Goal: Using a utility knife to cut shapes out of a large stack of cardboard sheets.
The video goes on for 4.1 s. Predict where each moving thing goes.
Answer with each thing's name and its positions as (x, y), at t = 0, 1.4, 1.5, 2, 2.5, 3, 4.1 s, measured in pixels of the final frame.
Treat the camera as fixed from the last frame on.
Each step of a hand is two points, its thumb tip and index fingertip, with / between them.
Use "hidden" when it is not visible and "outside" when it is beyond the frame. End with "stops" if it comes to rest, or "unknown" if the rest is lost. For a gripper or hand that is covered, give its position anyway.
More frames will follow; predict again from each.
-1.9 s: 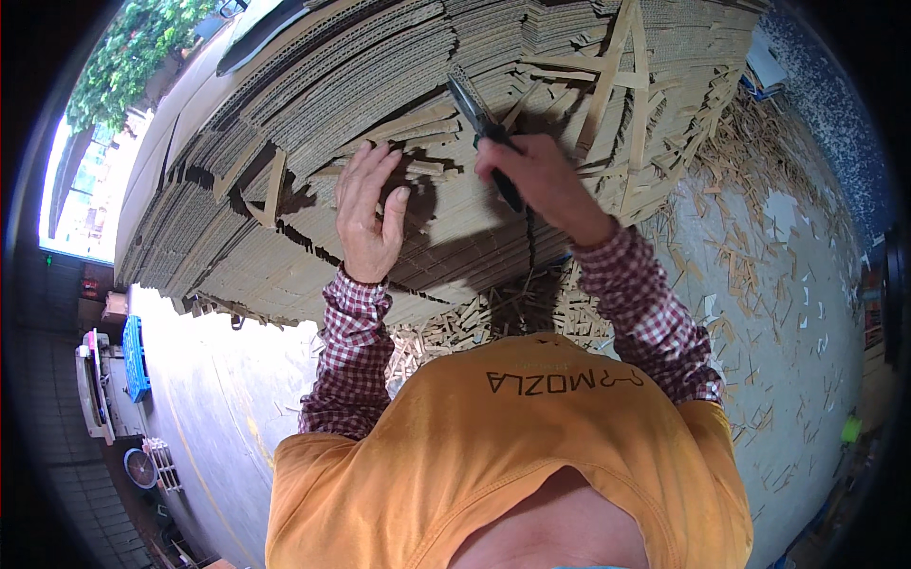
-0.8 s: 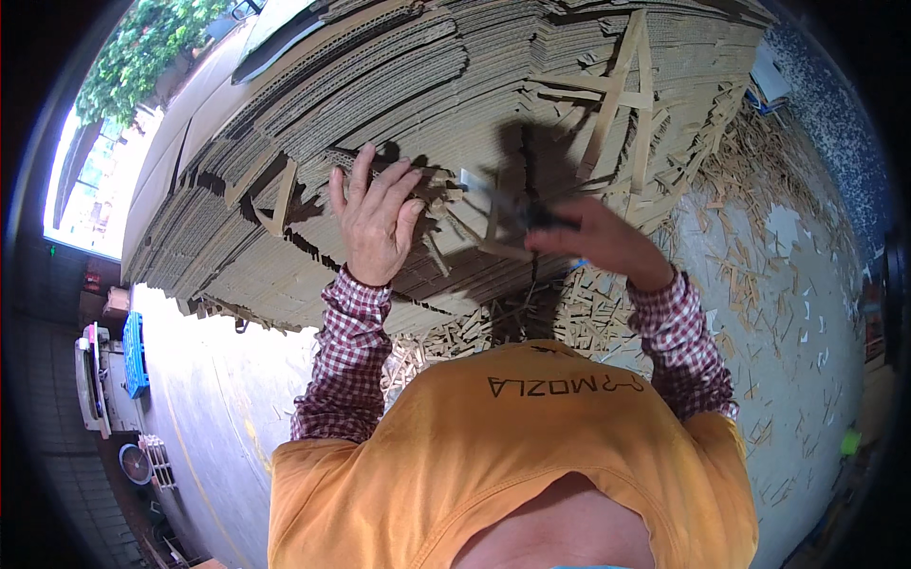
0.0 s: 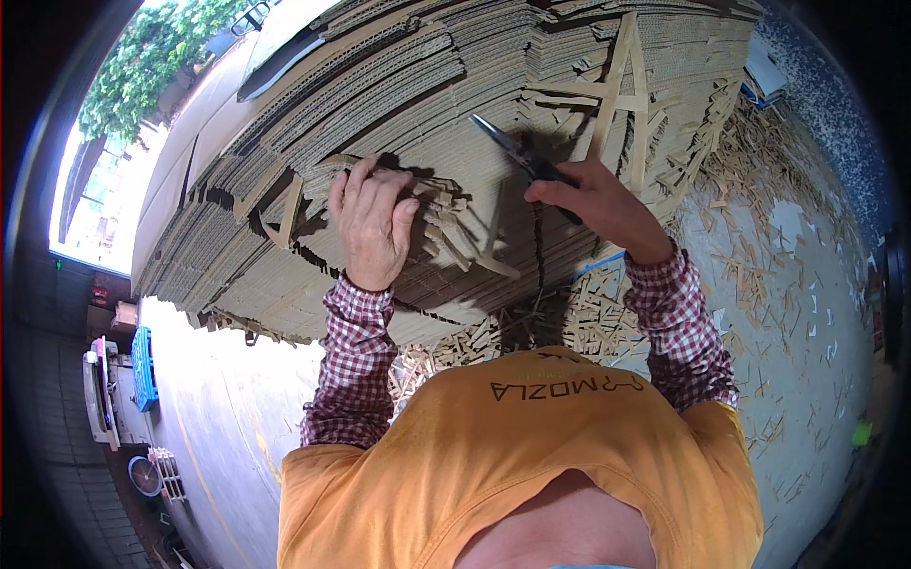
green-handled long-nose pliers: (530, 162) (492, 109) (491, 124) (494, 97) (471, 229) (493, 85) (501, 135)
bunch of cardboard offcut strips: (436, 206) (421, 183) (420, 181) (417, 173) (395, 192) (409, 168) (379, 176)
left hand: (416, 198)/(408, 173) (402, 183)/(392, 145) (402, 185)/(393, 144) (393, 182)/(383, 143) (374, 178)/(354, 123) (364, 174)/(358, 120) (325, 109)/(301, 75)
right hand: (531, 186)/(547, 207) (499, 157)/(506, 172) (494, 166)/(501, 179) (489, 129)/(497, 150) (466, 239)/(473, 231) (496, 118)/(506, 137) (509, 163)/(519, 181)

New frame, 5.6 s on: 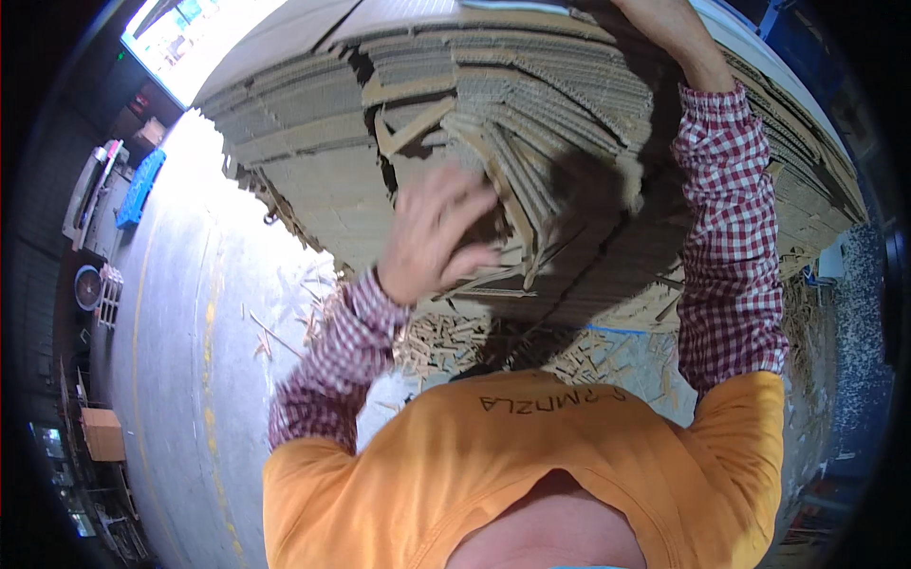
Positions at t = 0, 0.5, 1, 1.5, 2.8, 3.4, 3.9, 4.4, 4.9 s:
green-handled long-nose pliers: hidden hidden hidden hidden (487, 266) (494, 209) (511, 222) (514, 221) (497, 220)
bunch of cardboard offcut strips: (534, 149) (516, 178) hidden hidden hidden hidden hidden hidden hidden
left hand: (497, 250)/(494, 191) (530, 148)/(600, 137) (453, 338)/(446, 298) (527, 194)/(549, 180) (511, 269)/(512, 256) (498, 228)/(486, 196) (421, 174)/(398, 152) (482, 281)/(476, 258) (507, 242)/(500, 213)
right hand: outside outside outside outside (490, 278)/(493, 281) (500, 226)/(497, 238) (507, 247)/(509, 251) (525, 262)/(509, 246) (504, 239)/(497, 244)

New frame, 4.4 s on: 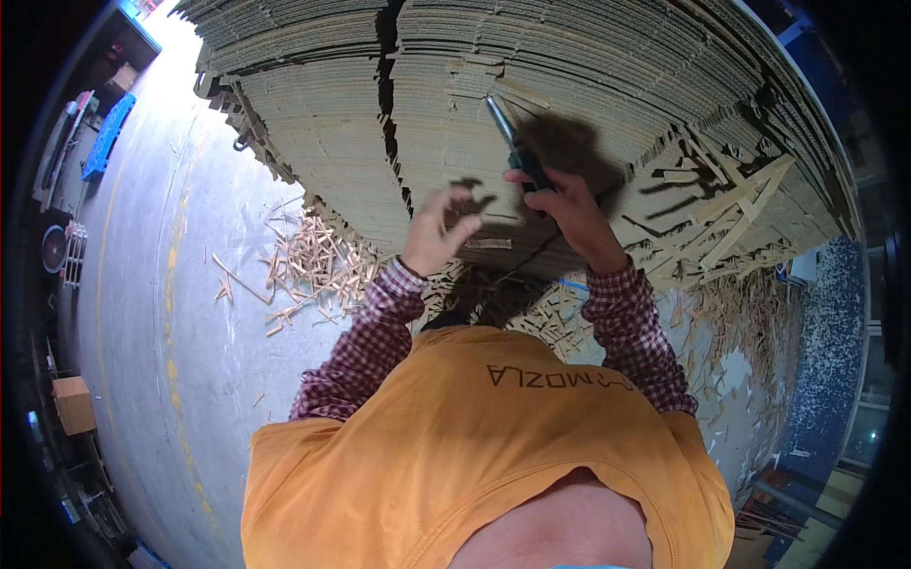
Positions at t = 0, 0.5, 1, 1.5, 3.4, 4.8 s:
green-handled long-nose pliers: (521, 155) (501, 152) (516, 160) (494, 210) (489, 190) (707, 303)
left hand: (473, 218)/(467, 193) (512, 176)/(505, 145) (435, 157)/(425, 135) (449, 307)/(450, 304) (411, 251)/(431, 255) (659, 263)/(675, 243)
right hand: (529, 200)/(512, 181) (506, 173)/(496, 178) (521, 185)/(511, 185) (490, 235)/(486, 241) (487, 215)/(487, 222) (702, 312)/(690, 308)

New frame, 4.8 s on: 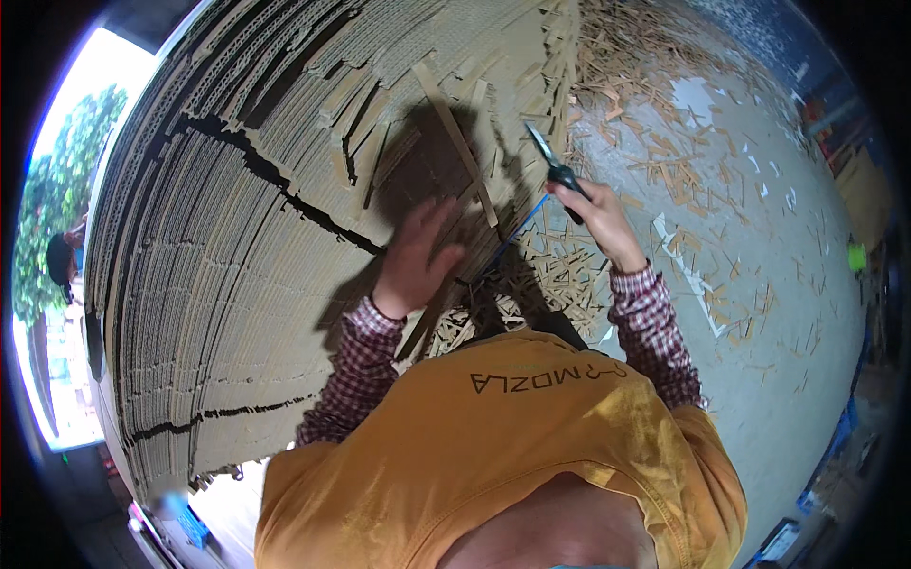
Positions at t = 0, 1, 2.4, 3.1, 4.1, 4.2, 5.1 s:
green-handled long-nose pliers: (558, 172) (494, 116) (479, 84) (481, 86) (593, 208) (557, 171) (458, 59)
left hand: (459, 242)/(451, 201) (498, 213)/(508, 207) (369, 135)/(361, 109) unknown
right hand: (561, 190)/(553, 194) (504, 134)/(516, 143) (491, 103)/(494, 114) (496, 105)/(501, 115) (596, 221)/(604, 221) (563, 181)/(558, 189) (471, 75)/(486, 92)

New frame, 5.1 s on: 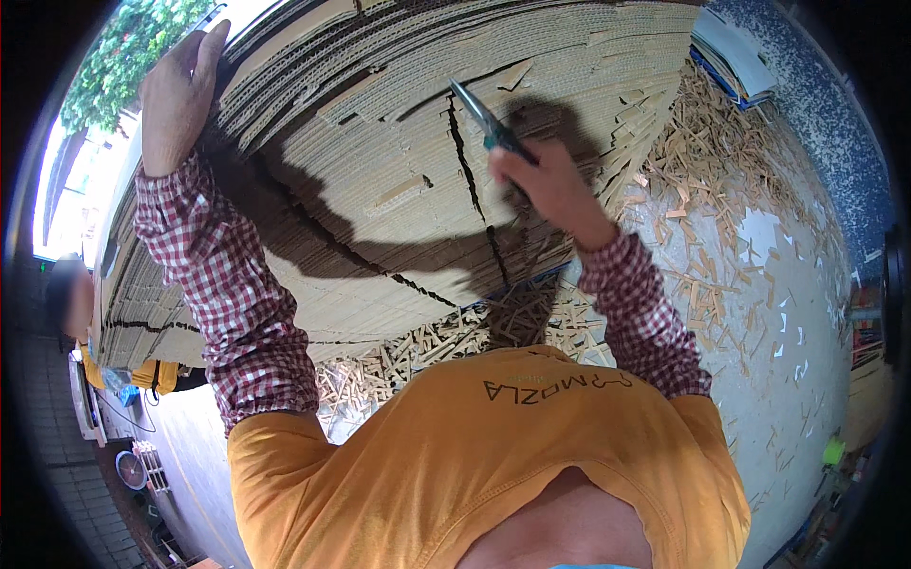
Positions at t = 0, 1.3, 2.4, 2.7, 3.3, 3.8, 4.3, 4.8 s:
green-handled long-nose pliers: (497, 134) (505, 128) (555, 257) (505, 109) (524, 89) (533, 188) (512, 127) (559, 198)
left hand: (220, 28)/(208, 34) (231, 23)/(214, 37) (227, 27)/(213, 46) (228, 22)/(213, 44) (231, 24)/(216, 45) (225, 24)/(208, 46) (218, 38)/(202, 63) (219, 30)/(206, 49)
right hand: (498, 159)/(511, 176) (499, 152)/(516, 172) (553, 269)/(550, 263) (498, 134)/(509, 149) (521, 120)/(537, 143) (536, 215)/(537, 222) (513, 160)/(522, 179) (571, 230)/(556, 218)

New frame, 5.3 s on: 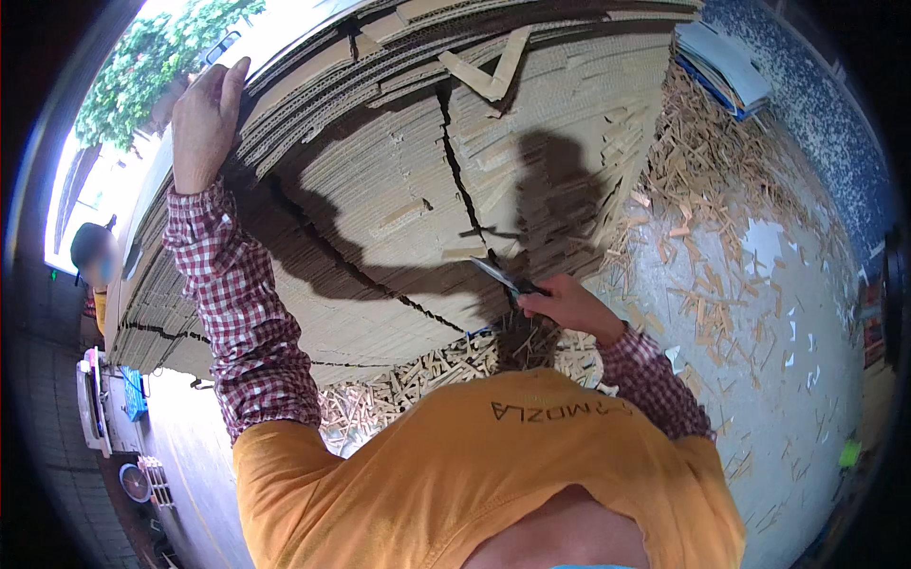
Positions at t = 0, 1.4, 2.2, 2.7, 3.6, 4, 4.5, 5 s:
green-handled long-nose pliers: (518, 286) (506, 199) (574, 184) (514, 234) (544, 189) (507, 107) (508, 300) (515, 93)
left hand: (239, 60)/(229, 72) (458, 166)/(478, 113) (531, 268)/(539, 246) (526, 248)/(527, 219) (250, 61)/(256, 32) outside outside/(336, 5) (344, 1)/(336, 6)
right hand: (519, 291)/(525, 292) (519, 237)/(511, 227) (583, 231)/(568, 206) (519, 247)/(517, 232) (551, 221)/(549, 219) (497, 139)/(521, 159) (516, 321)/(518, 315) (517, 118)/(532, 143)

